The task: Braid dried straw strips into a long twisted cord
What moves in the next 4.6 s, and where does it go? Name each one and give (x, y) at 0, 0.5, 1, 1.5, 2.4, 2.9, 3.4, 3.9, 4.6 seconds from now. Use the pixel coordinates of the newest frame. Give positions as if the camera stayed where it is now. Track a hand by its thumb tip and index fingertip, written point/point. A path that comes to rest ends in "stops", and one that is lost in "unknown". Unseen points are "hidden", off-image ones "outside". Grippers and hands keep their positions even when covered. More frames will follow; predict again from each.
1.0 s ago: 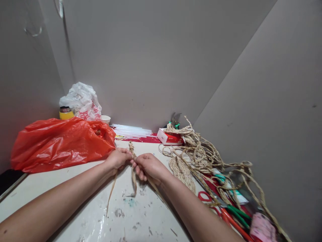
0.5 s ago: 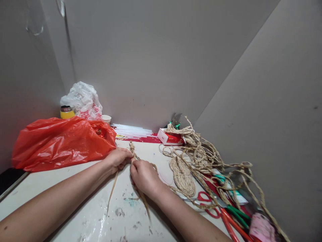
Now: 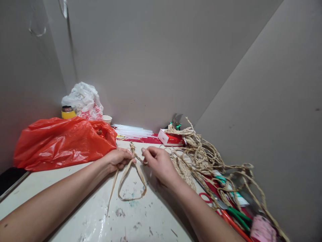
left hand: (136, 157)/(132, 156) (136, 158)/(133, 155) (134, 160)/(135, 160) (135, 171)/(135, 173) (134, 161)/(133, 166) (136, 160)/(130, 165) (136, 163)/(129, 163) (136, 162)/(130, 161) (135, 167)/(132, 173)
right hand: (138, 155)/(140, 163) (133, 157)/(133, 162) (134, 159)/(137, 163) (132, 160)/(139, 163) (134, 162)/(134, 167) (138, 162)/(137, 168) (130, 193)/(135, 201) (133, 157)/(135, 166) (133, 160)/(139, 166)

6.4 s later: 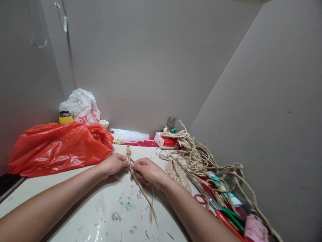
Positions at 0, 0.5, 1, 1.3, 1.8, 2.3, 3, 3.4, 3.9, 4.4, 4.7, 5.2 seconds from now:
left hand: (132, 165)/(126, 168) (132, 165)/(123, 166) (133, 164)/(125, 167) (133, 166)/(128, 169) (130, 179)/(130, 181) (129, 160)/(127, 165) (133, 165)/(128, 172) (133, 164)/(126, 169) (132, 164)/(130, 168) (134, 164)/(128, 168) (132, 165)/(130, 165) (132, 167)/(131, 168)
right hand: (134, 167)/(132, 174) (128, 191)/(134, 200) (129, 162)/(132, 172) (130, 165)/(135, 170) (129, 166)/(136, 170) (130, 165)/(133, 168) (130, 170)/(129, 173) (130, 170)/(135, 173) (134, 168)/(135, 174) (127, 180)/(128, 192) (127, 175)/(134, 186) (129, 161)/(132, 170)

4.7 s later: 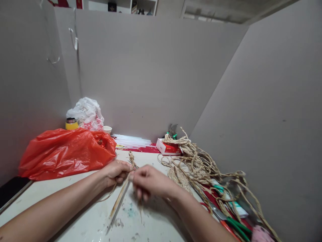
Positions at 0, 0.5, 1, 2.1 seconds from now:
left hand: (135, 170)/(133, 171) (134, 172)/(134, 173) (134, 171)/(134, 171) (132, 177)/(124, 181)
right hand: (129, 180)/(136, 191) (131, 166)/(134, 176) (133, 169)/(134, 176) (132, 172)/(132, 175)

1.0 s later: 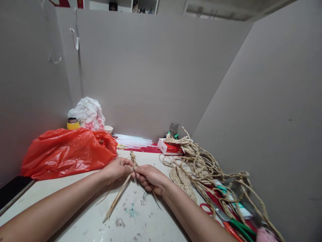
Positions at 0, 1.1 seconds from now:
left hand: (135, 171)/(135, 171) (133, 176)/(126, 181)

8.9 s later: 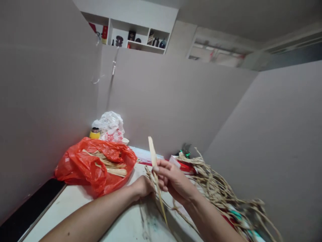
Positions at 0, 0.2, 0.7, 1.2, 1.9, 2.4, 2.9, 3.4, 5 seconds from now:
braided straw cord: hidden (153, 183) (154, 183) (154, 179) (155, 179) (157, 180) (159, 180) (159, 179) (155, 181)
flat dried straw strip: (156, 176) (163, 215) (148, 223) (147, 214) (152, 225) (147, 227) (139, 227) (143, 229) (158, 232)
right hand: (152, 168)/(154, 170) (162, 203)/(166, 209) (154, 220)/(161, 230) (157, 198)/(159, 197) (160, 202)/(159, 198) (158, 199)/(160, 200) (157, 197)/(159, 199) (158, 199)/(161, 200) (158, 216)/(162, 217)

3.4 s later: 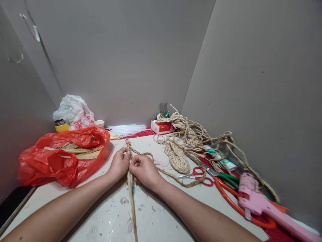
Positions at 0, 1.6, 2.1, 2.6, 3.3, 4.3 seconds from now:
flat dried straw strip: (131, 196) (144, 192) (92, 150) (79, 158) stops
right hand: (130, 168)/(132, 168) (130, 183)/(133, 183) (68, 136)/(81, 142) (135, 141)/(141, 144) (136, 154)/(137, 154) (135, 154)/(137, 158)

